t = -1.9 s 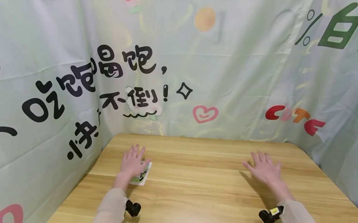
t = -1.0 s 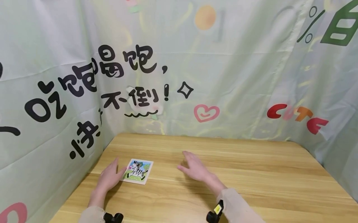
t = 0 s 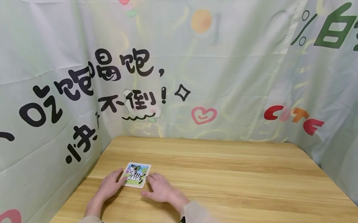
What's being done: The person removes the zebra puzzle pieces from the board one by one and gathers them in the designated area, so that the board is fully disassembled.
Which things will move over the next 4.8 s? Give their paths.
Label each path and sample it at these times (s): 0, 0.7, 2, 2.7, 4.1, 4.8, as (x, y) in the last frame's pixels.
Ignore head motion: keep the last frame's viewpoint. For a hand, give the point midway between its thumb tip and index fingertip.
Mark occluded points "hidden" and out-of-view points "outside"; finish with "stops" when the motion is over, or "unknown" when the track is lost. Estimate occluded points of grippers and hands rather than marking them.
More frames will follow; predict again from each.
square zebra puzzle board: (136, 175) (140, 174) (176, 172) (194, 178) (204, 185) (204, 186)
blue zebra-head puzzle piece: (132, 167) (135, 166) (169, 166) (187, 170) (196, 177) (196, 176)
zebra-mane and tree puzzle piece: (138, 168) (142, 168) (176, 166) (193, 171) (203, 177) (203, 177)
blue and green corner puzzle piece: (145, 169) (148, 168) (183, 166) (201, 172) (211, 178) hidden
pink zebra-muzzle puzzle piece: (129, 173) (133, 172) (169, 171) (187, 176) (196, 183) (196, 183)
left hand: (126, 174) (132, 173) (170, 175) (188, 182) (197, 192) (199, 202)
right hand: (146, 185) (149, 185) (189, 177) (208, 185) (219, 193) (201, 174)

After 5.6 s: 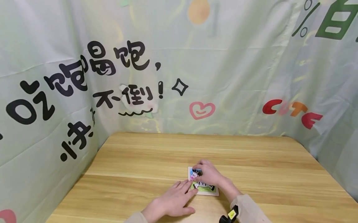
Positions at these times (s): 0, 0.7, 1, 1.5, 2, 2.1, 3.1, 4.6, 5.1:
blue zebra-head puzzle piece: (195, 172) (195, 171) (195, 170) (200, 166) (224, 166) (227, 165) (231, 163) stops
right hand: (195, 175) (195, 175) (195, 172) (201, 165) (225, 165) (228, 164) (235, 162) (208, 166) (200, 175)

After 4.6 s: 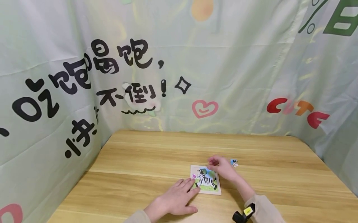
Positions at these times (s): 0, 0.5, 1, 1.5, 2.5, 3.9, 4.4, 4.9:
zebra-mane and tree puzzle piece: (204, 172) (204, 172) (204, 172) (203, 170) (204, 169) (205, 167) (226, 161) (245, 164)
right hand: (211, 165) (202, 173) (202, 175) (202, 174) (204, 170) (206, 167) (227, 161) (249, 163)

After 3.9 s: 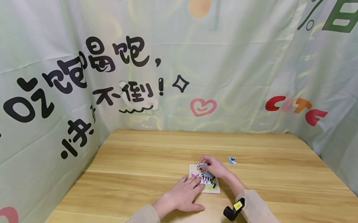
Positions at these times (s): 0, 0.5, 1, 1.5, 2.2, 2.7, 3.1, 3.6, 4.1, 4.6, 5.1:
zebra-mane and tree puzzle piece: (203, 166) (224, 160) (244, 162) stops
right hand: (204, 166) (226, 160) (248, 161) (249, 161) (250, 163) (242, 158) (219, 164) (214, 171) (214, 172) (213, 171) (214, 166)

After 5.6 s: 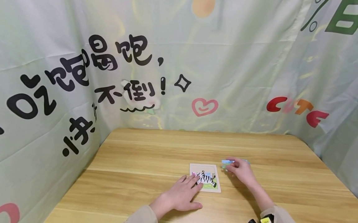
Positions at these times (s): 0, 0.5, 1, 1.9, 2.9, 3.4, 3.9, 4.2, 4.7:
blue and green corner puzzle piece: (227, 164) (252, 163) (260, 164) (255, 163) stops
right hand: (230, 164) (257, 163) (266, 162) (263, 163) (234, 158) (207, 170) (201, 177) stops

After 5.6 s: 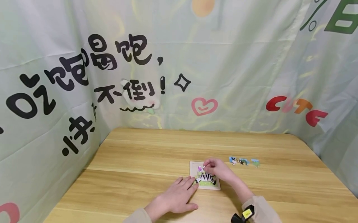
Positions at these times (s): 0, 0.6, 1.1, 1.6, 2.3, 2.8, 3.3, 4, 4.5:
pink zebra-muzzle puzzle piece: (201, 170) (231, 170) (235, 171) stops
right hand: (207, 170) (236, 170) (241, 171) (241, 170) (241, 170) (226, 166) (210, 172) (209, 178) (209, 177)

